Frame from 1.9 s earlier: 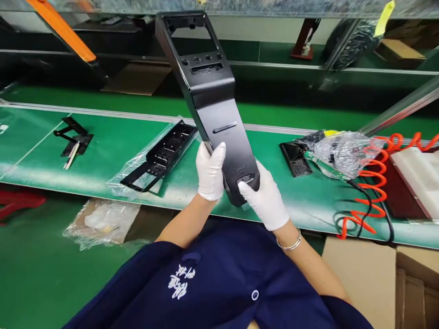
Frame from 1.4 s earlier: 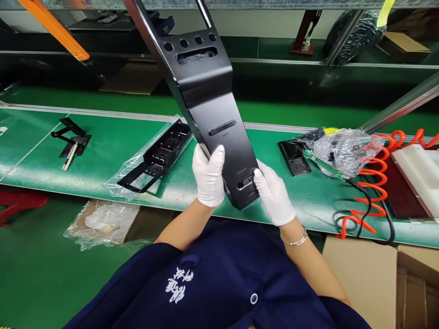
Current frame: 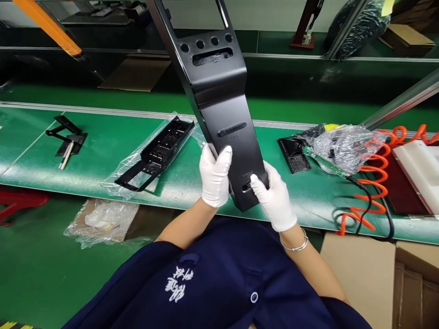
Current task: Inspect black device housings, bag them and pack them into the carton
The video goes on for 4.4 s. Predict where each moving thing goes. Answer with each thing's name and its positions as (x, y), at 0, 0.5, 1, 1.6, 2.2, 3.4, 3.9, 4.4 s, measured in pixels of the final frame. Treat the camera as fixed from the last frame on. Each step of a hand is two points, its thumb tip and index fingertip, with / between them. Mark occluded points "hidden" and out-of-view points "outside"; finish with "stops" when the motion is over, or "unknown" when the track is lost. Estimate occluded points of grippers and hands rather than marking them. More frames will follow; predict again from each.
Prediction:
black device housing: (221, 105) (234, 118) (252, 120) (258, 118) (248, 121) (221, 106) (221, 108) (261, 134)
left hand: (231, 145)/(226, 141) (233, 144)/(231, 142) (248, 151)/(244, 149) (256, 150)/(249, 151) (246, 147)/(242, 148) (230, 141)/(224, 145) (227, 136)/(224, 137) (251, 149)/(245, 141)
right hand: (251, 175)/(253, 161) (259, 180)/(252, 167) (245, 189)/(250, 176) (250, 180)/(248, 165) (249, 182)/(251, 163) (242, 195)/(240, 189) (264, 183)/(267, 167) (267, 180)/(266, 169)

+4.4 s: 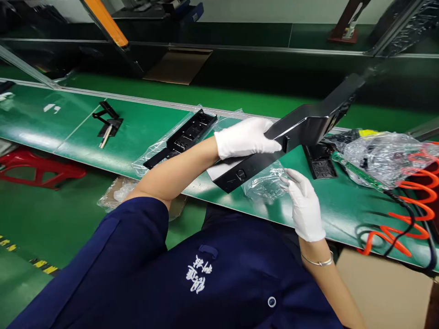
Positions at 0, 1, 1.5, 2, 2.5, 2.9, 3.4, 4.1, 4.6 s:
black device housing: (292, 133) (284, 136) (270, 79) (207, 69) (215, 71) (286, 76) (273, 129) (253, 88) (260, 93)
left hand: (278, 148)/(273, 138) (279, 145)/(267, 146) (246, 104)/(243, 111) (225, 111)/(225, 107) (234, 112)/(232, 113) (268, 114)/(257, 107) (270, 133)/(254, 125) (256, 127)/(248, 131) (260, 129)/(248, 138)
right hand: (289, 182)/(287, 171) (243, 188)/(243, 186) (272, 181)/(271, 170) (271, 181)/(277, 163) (265, 179)/(271, 161) (307, 179)/(319, 162) (296, 182)/(303, 167) (260, 168)/(265, 148) (269, 169)/(270, 156)

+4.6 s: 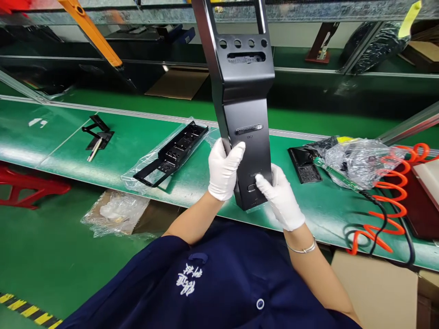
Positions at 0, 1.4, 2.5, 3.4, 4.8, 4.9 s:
black device housing: (243, 108) (244, 115) (208, 90) (275, 127) (279, 102) (276, 101)
left hand: (244, 140)/(235, 148) (243, 148)/(234, 155) (219, 129)/(216, 131) (275, 142)/(272, 145) (277, 133)/(260, 133) (274, 130)/(261, 132)
right hand: (255, 175)/(258, 164) (246, 186)/(249, 174) (266, 181)/(270, 164) (240, 193)/(232, 192) (250, 185)/(240, 172) (251, 185)/(241, 173)

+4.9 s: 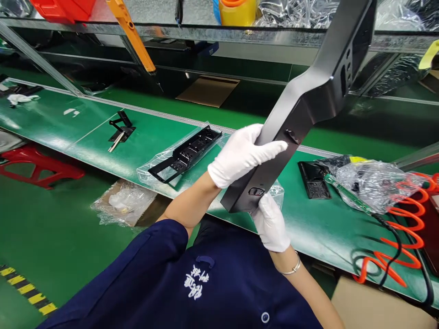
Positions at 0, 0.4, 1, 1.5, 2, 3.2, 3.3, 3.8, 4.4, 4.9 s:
black device housing: (295, 117) (281, 119) (203, 113) (250, 79) (255, 93) (263, 88) (259, 86) (252, 89) (257, 93) (237, 100)
left hand: (292, 144)/(277, 144) (271, 133)/(270, 136) (200, 128)/(220, 122) (246, 95)/(240, 110) (252, 106)/(249, 110) (256, 110)/(252, 107) (254, 109)/(250, 106) (239, 105)/(238, 104) (256, 108)/(248, 116) (235, 118)/(234, 121)
right hand: (260, 193)/(250, 180) (257, 192)/(249, 180) (245, 157)/(254, 138) (238, 162)/(229, 154) (240, 163)/(235, 152) (245, 168)/(243, 156) (246, 167)/(244, 155) (259, 160)/(241, 144) (249, 163)/(248, 148) (239, 170)/(239, 152)

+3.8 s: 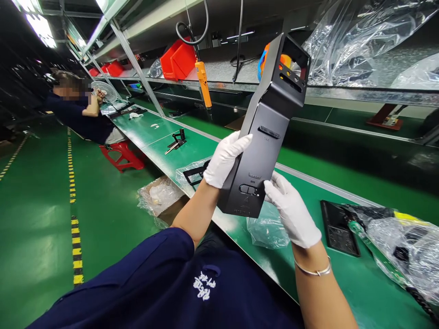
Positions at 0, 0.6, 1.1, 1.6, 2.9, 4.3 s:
black device housing: (268, 126) (273, 129) (257, 132) (257, 140) (238, 143) (198, 135)
left hand: (255, 135)/(257, 135) (265, 139)/(262, 144) (250, 144)/(251, 146) (245, 141)/(248, 144) (223, 136)/(225, 140) (185, 138)/(198, 135)
right hand: (263, 178)/(255, 166) (257, 181)/(264, 172) (247, 185)/(255, 173) (250, 183)/(251, 171) (254, 189)/(257, 179) (240, 205)/(248, 194)

